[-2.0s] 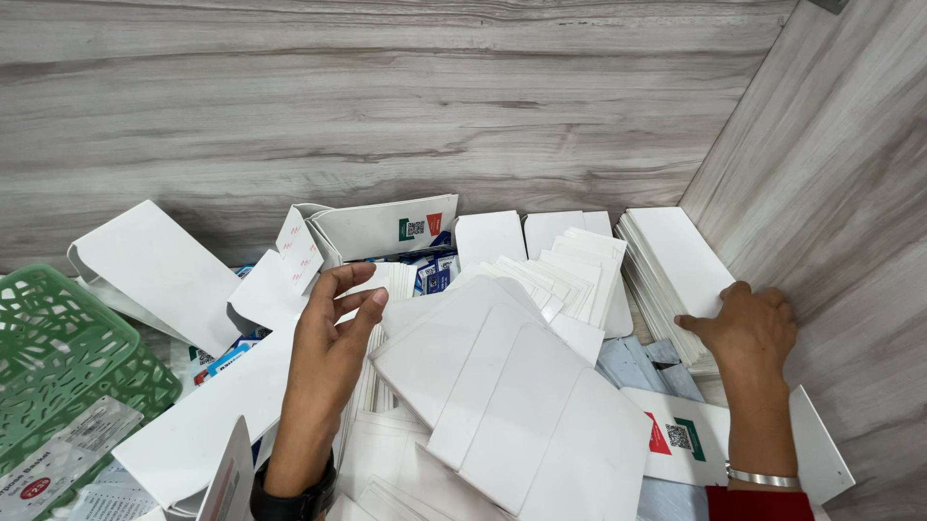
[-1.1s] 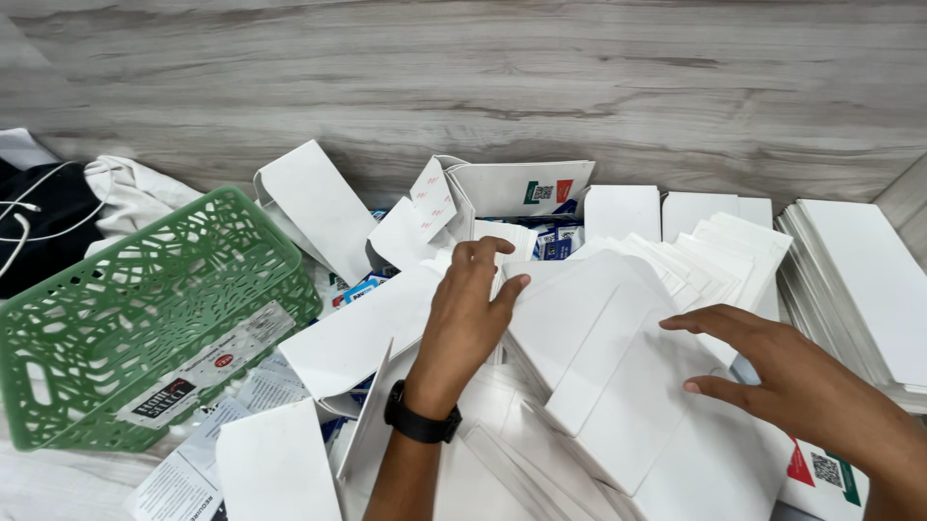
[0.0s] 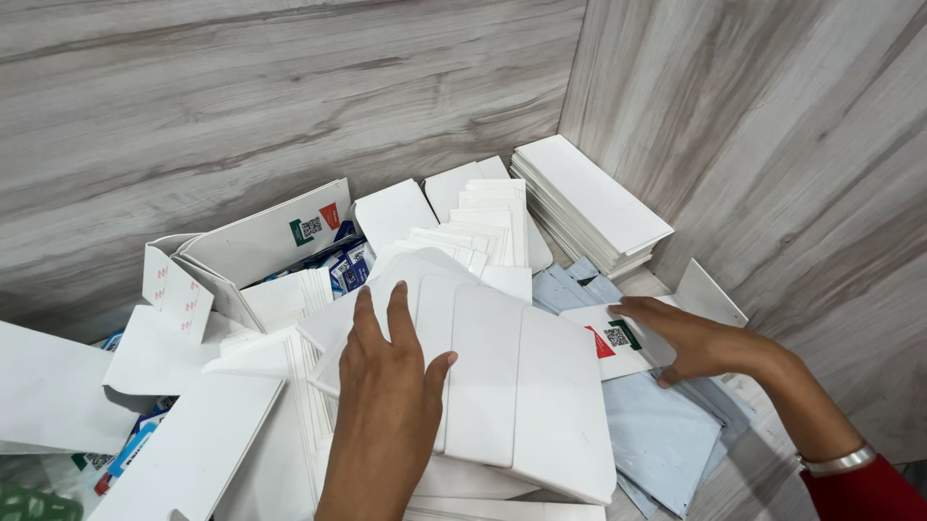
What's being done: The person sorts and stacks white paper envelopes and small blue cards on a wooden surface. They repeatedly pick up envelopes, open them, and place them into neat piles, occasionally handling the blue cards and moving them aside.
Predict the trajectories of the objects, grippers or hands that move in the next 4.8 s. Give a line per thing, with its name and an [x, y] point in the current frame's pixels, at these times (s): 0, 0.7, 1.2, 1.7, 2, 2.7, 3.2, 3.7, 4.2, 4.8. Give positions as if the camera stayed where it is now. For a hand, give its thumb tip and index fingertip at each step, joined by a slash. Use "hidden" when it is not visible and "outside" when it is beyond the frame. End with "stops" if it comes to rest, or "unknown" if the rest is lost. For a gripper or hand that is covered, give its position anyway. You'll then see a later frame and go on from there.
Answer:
white folded card stand with QR sticker: [632, 336] [691, 265] [552, 328] [439, 315] [443, 311] [436, 311] [437, 311] [431, 309] stops
pale blue plastic mailer with black strip: hidden hidden hidden [658, 381] [638, 396] [680, 323] [736, 316] [721, 363] [714, 408] [720, 376]
left hand: [450, 358]/[396, 286] [465, 362]/[413, 286] [530, 352]/[494, 334] [415, 313]/[395, 310] [418, 309]/[396, 308] [412, 308]/[397, 313] [416, 310]/[394, 313] [410, 314]/[387, 319] [411, 309]/[385, 309] [406, 309]/[381, 308]
right hand: [662, 391]/[612, 306] [691, 290]/[698, 269] [579, 322]/[559, 310] [623, 318]/[632, 326] [594, 319]/[577, 320] [661, 262]/[637, 271] [773, 222]/[755, 255] [725, 308]/[718, 290] [706, 335]/[708, 349] [660, 374]/[719, 333]

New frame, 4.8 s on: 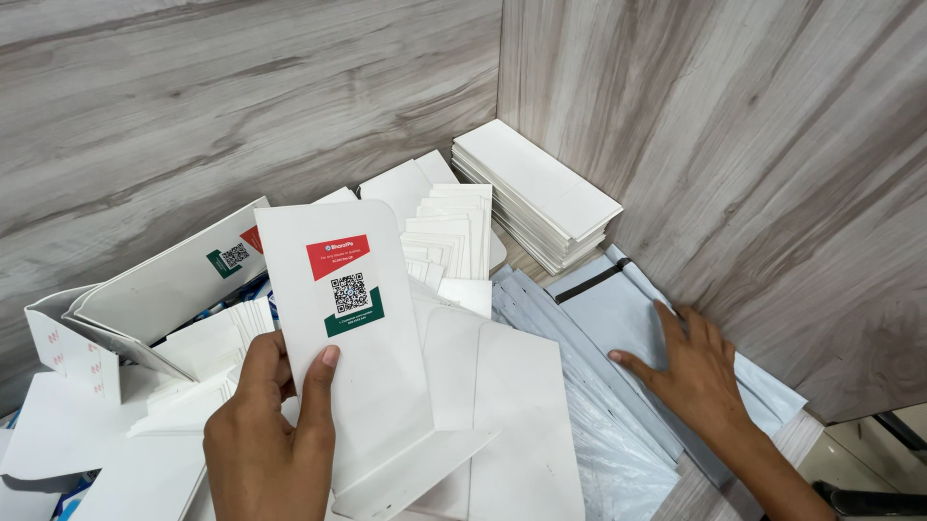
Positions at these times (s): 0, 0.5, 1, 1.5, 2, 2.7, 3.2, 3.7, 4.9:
pale blue plastic mailer with black strip: [669, 355] [662, 361] [653, 384] [649, 386] [650, 366] [665, 348] stops
pale blue plastic mailer: hidden hidden hidden hidden [607, 374] [607, 374] [594, 369] [594, 366] [696, 269]
left hand: [328, 349]/[302, 350] [328, 358]/[308, 368] [329, 353]/[309, 359] [331, 351]/[308, 361] [331, 351]/[304, 360] [325, 362]/[308, 367] [320, 366]/[306, 372] [325, 356]/[306, 366] [327, 360]/[304, 363]
right hand: [613, 361]/[664, 311] [670, 311]/[676, 304] [668, 312]/[658, 300] [660, 344]/[665, 326] [658, 320]/[648, 299] [620, 355]/[635, 311] [591, 373]/[592, 367] [580, 344]/[583, 344] [757, 283]/[770, 278]

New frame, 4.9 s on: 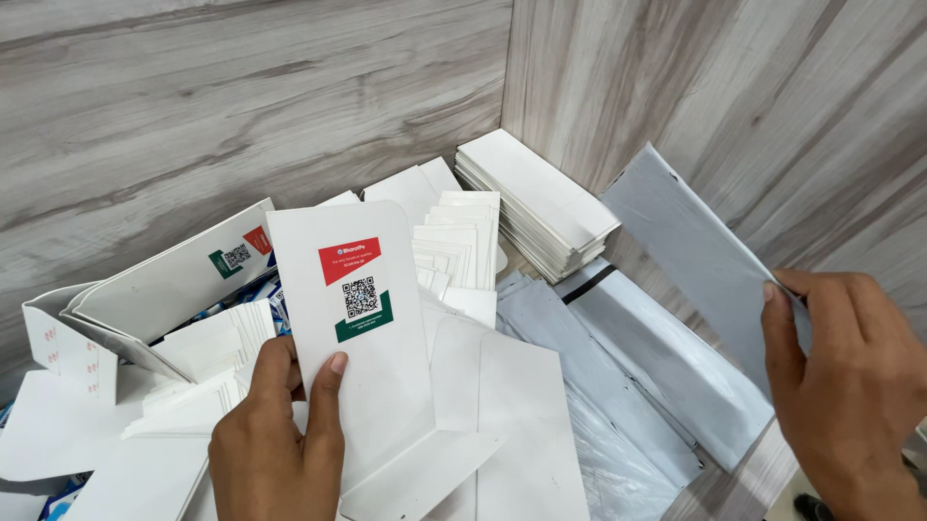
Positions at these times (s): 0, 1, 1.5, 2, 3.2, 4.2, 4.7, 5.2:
pale blue plastic mailer: [710, 275] [684, 350] [663, 356] [604, 352] [604, 352] hidden hidden hidden
pale blue plastic mailer: [601, 379] [601, 379] [601, 379] [591, 369] [576, 365] [670, 341] [667, 347] [645, 352]
right hand: [761, 292]/[774, 289] [655, 341]/[683, 298] [643, 343]/[653, 316] [588, 363]/[605, 346] [607, 350]/[604, 323] [700, 338]/[701, 314] [689, 316]/[690, 293] [607, 358]/[628, 318]

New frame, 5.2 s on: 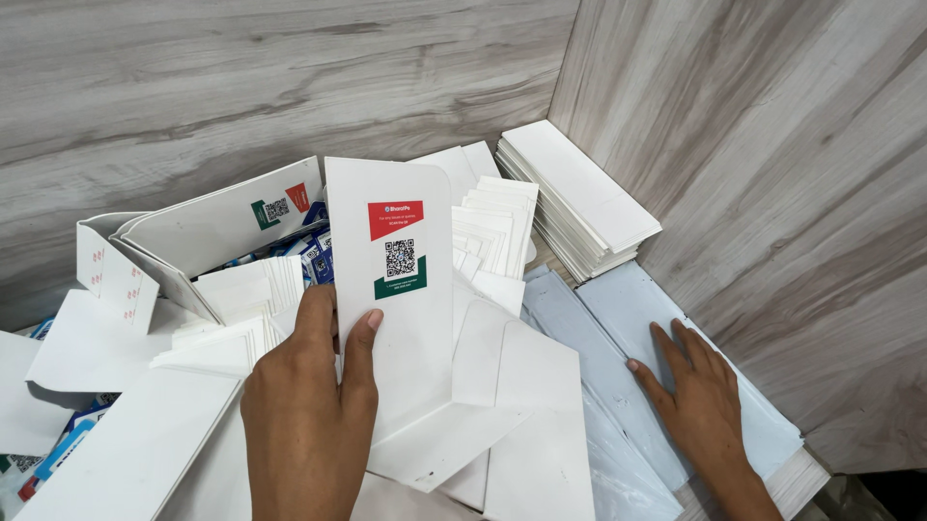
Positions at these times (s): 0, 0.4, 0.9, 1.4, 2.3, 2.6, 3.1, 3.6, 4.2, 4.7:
pale blue plastic mailer: [605, 373] [605, 373] [579, 350] [583, 364] [586, 369] [601, 381] [624, 380] [682, 372] [673, 362] [675, 360]
left hand: [372, 311]/[349, 319] [376, 312]/[352, 325] [377, 314]/[348, 313] [375, 319]/[353, 301] [373, 315]/[356, 303] [377, 315]/[352, 304] [373, 311]/[347, 301] [370, 309]/[342, 311] stops
right hand: [632, 364]/[658, 327] [593, 388]/[588, 361] [585, 395]/[593, 358] [609, 369]/[623, 345] [606, 351]/[616, 351] [626, 335]/[638, 342] [625, 351]/[649, 328] [718, 328]/[713, 321] [621, 366]/[646, 323] [629, 354]/[632, 323]

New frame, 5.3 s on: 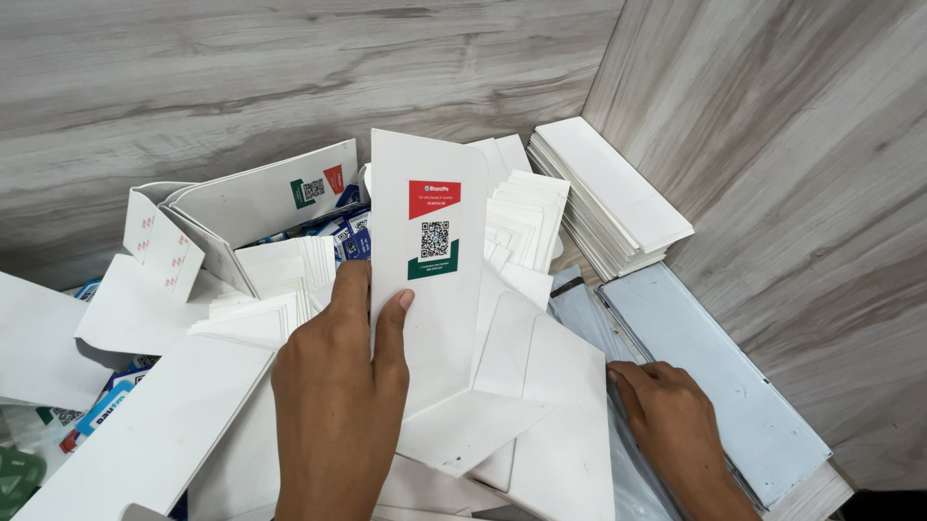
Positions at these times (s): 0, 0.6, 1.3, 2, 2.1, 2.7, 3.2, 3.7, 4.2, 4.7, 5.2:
pale blue plastic mailer with black strip: [608, 347] [611, 365] [612, 375] [702, 340] [745, 315] [772, 347] [768, 365] [714, 375] [721, 371] [712, 366] [712, 366]
pale blue plastic mailer: hidden hidden hidden [639, 471] [639, 471] [639, 471] [639, 471] [639, 471] [639, 471] [639, 471] [631, 444]
left hand: [405, 293]/[379, 286] [401, 296]/[379, 290] [402, 301]/[379, 292] [397, 301]/[377, 291] [394, 298]/[374, 295] [401, 293]/[373, 295] [397, 295]/[368, 303] [396, 295]/[368, 297] [392, 298]/[364, 296] [404, 292]/[380, 301] [404, 300]/[378, 277]
right hand: [618, 383]/[615, 364] [630, 364]/[648, 348] [623, 352]/[635, 357] [744, 326]/[773, 306] [796, 319]/[827, 305] [799, 355]/[814, 346] [800, 347]/[808, 338] [731, 362]/[732, 322] [649, 384]/[649, 338] [620, 424]/[632, 373] [628, 397]/[629, 404]

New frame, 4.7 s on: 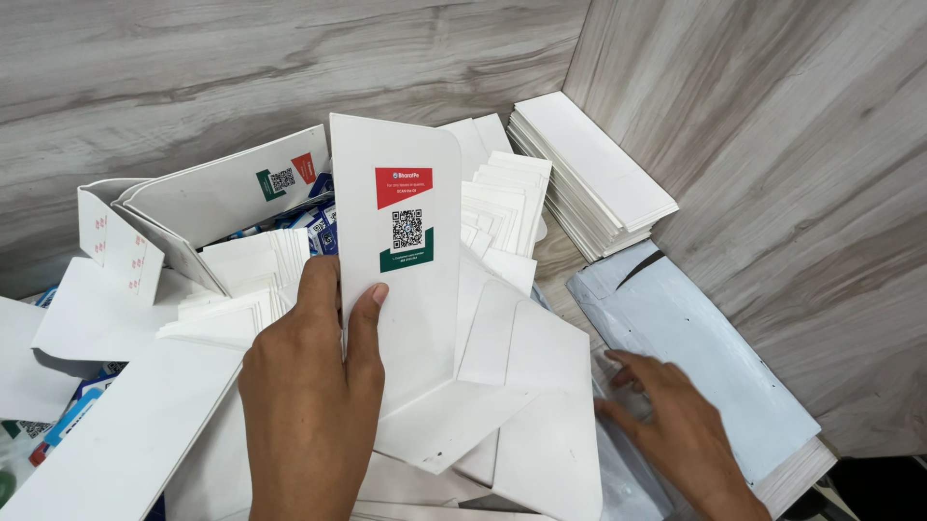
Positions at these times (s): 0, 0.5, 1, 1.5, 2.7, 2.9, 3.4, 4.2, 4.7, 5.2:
pale blue plastic mailer: [616, 441] [611, 431] [628, 386] [670, 363] [695, 354] [684, 352] [643, 368] stops
pale blue plastic mailer: hidden hidden hidden [621, 471] [621, 471] [621, 471] [621, 471] [607, 509] [624, 456] [631, 370]
left hand: [377, 287]/[353, 297] [377, 295]/[349, 272] [387, 291]/[358, 286] [384, 289]/[355, 271] [375, 289]/[346, 304] [380, 287]/[351, 298] [378, 291]/[354, 275] [378, 295]/[354, 280] [385, 291]/[361, 283] [382, 293]/[361, 290]
right hand: [603, 408]/[614, 357] [610, 381]/[612, 388] [661, 340]/[675, 344] [727, 324]/[736, 325] [638, 354]/[630, 315] [634, 350]/[625, 314] [598, 399]/[608, 393] [579, 432]/[587, 367] [590, 390]/[588, 362] [657, 357]/[680, 344]

